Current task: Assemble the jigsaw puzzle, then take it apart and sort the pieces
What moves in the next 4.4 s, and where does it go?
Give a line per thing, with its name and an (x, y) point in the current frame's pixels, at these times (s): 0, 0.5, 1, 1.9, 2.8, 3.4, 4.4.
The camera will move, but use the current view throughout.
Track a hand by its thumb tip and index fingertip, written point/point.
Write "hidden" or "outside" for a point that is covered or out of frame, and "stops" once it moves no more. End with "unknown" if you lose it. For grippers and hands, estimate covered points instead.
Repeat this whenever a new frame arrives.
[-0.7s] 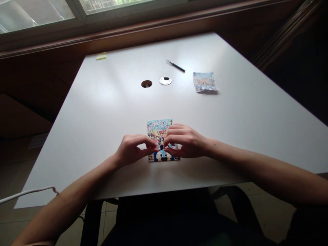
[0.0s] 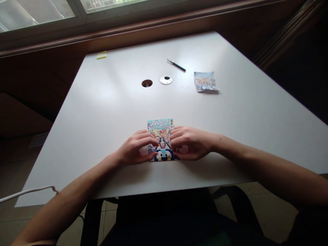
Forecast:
colorful jigsaw puzzle: (162, 140) (162, 140) (162, 140) (162, 140) (163, 132) (161, 130) (197, 102)
puzzle reference picture sheet: (206, 81) (206, 81) (206, 81) (206, 81) (207, 76) (164, 113) (207, 91)
left hand: (157, 154)/(160, 147) (156, 153)/(159, 148) (156, 155)/(159, 151) (157, 165)/(167, 150) (182, 143)/(171, 118) (137, 117)/(135, 107) (203, 112)/(197, 93)
right hand: (177, 154)/(182, 153) (177, 153)/(181, 153) (179, 151)/(183, 154) (178, 145)/(176, 149) (207, 91)/(208, 77) (175, 128)/(169, 124) (203, 132)/(200, 126)

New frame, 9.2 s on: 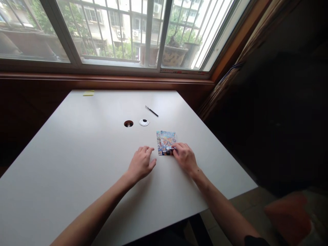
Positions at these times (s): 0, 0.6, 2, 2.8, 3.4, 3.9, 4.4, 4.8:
colorful jigsaw puzzle: (166, 144) (153, 147) (132, 157) (131, 159) (132, 155) stops
puzzle reference picture sheet: (169, 141) (181, 140) stops
left hand: (156, 159)/(155, 151) (165, 160)/(160, 142) (129, 159)/(131, 144) (130, 156)/(132, 153) (130, 161)/(130, 153) (131, 160)/(130, 156) (130, 162)/(133, 156) (126, 151)/(130, 151)
right hand: (176, 149)/(172, 148) (192, 147)/(187, 143) (132, 159)/(132, 143) (133, 158)/(136, 153) (137, 149)/(135, 148) (134, 159)/(134, 152) (136, 159)/(133, 156) (136, 152)/(133, 152)

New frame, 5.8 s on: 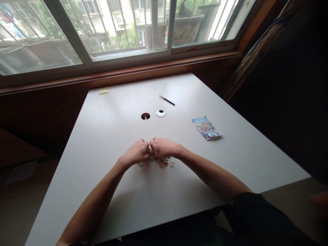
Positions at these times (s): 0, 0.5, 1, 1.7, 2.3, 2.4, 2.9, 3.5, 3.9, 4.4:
colorful jigsaw puzzle: (153, 153) (152, 154) (153, 152) (154, 154) (147, 153) (148, 153) (150, 149) (147, 150) (146, 151) (146, 147)
left hand: (148, 154)/(148, 152) (146, 149)/(150, 149) (145, 157)/(146, 141) (157, 164)/(155, 139) (144, 144)/(147, 135) (143, 145)/(147, 133) (148, 154)/(149, 143) (139, 160)/(141, 162) (140, 153)/(141, 152) (158, 160)/(153, 136)
right hand: (155, 157)/(154, 152) (155, 150)/(153, 149) (161, 149)/(153, 142) (156, 154)/(153, 144) (154, 143)/(150, 143) (155, 144)/(151, 142) (157, 153)/(153, 146) (163, 154)/(161, 145) (158, 153)/(154, 147) (159, 147)/(154, 142)

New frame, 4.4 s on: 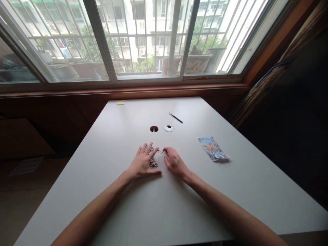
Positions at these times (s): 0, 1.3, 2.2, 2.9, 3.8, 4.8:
colorful jigsaw puzzle: (152, 157) (120, 156) hidden (119, 157) stops
puzzle reference picture sheet: (213, 149) (213, 149) (213, 149) (142, 142) (121, 149) (122, 148)
left hand: (161, 173)/(159, 148) (127, 152)/(129, 149) (129, 155)/(131, 149) (107, 147)/(110, 142) (157, 178)/(156, 162) (128, 158)/(130, 148)
right hand: (164, 160)/(159, 154) (196, 166)/(192, 164) (206, 166)/(202, 162) (149, 150)/(145, 147) (179, 178)/(179, 158) (178, 173)/(175, 161)

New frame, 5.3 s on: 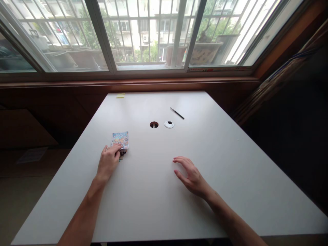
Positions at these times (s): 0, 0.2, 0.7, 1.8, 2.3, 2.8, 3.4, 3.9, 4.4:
colorful jigsaw puzzle: (122, 153) (122, 153) (122, 153) (122, 153) (122, 153) (117, 150) (115, 152) (116, 148) (114, 153)
puzzle reference picture sheet: (120, 141) (119, 139) (163, 162) (184, 139) stops
left hand: (119, 151)/(124, 147) (115, 147)/(120, 142) (155, 175)/(165, 171) (155, 178)/(161, 174) (143, 166)/(148, 164) (122, 152)/(120, 146) (117, 150)/(118, 147) (122, 151)/(125, 148) (135, 155)/(133, 151)
right hand: (177, 170)/(174, 163) (177, 170)/(174, 163) (174, 172)/(169, 164) (192, 146)/(189, 142) (189, 148)/(186, 143) (179, 164)/(176, 162) stops

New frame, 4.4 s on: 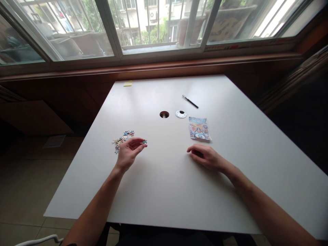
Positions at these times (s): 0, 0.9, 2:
blue puzzle piece: (144, 142) (170, 164) (193, 146)
left hand: (145, 146)/(143, 142) (168, 169)/(170, 163) (161, 163)/(164, 163)
right hand: (192, 155)/(189, 153) (174, 167)/(174, 167) (196, 146)/(196, 147)

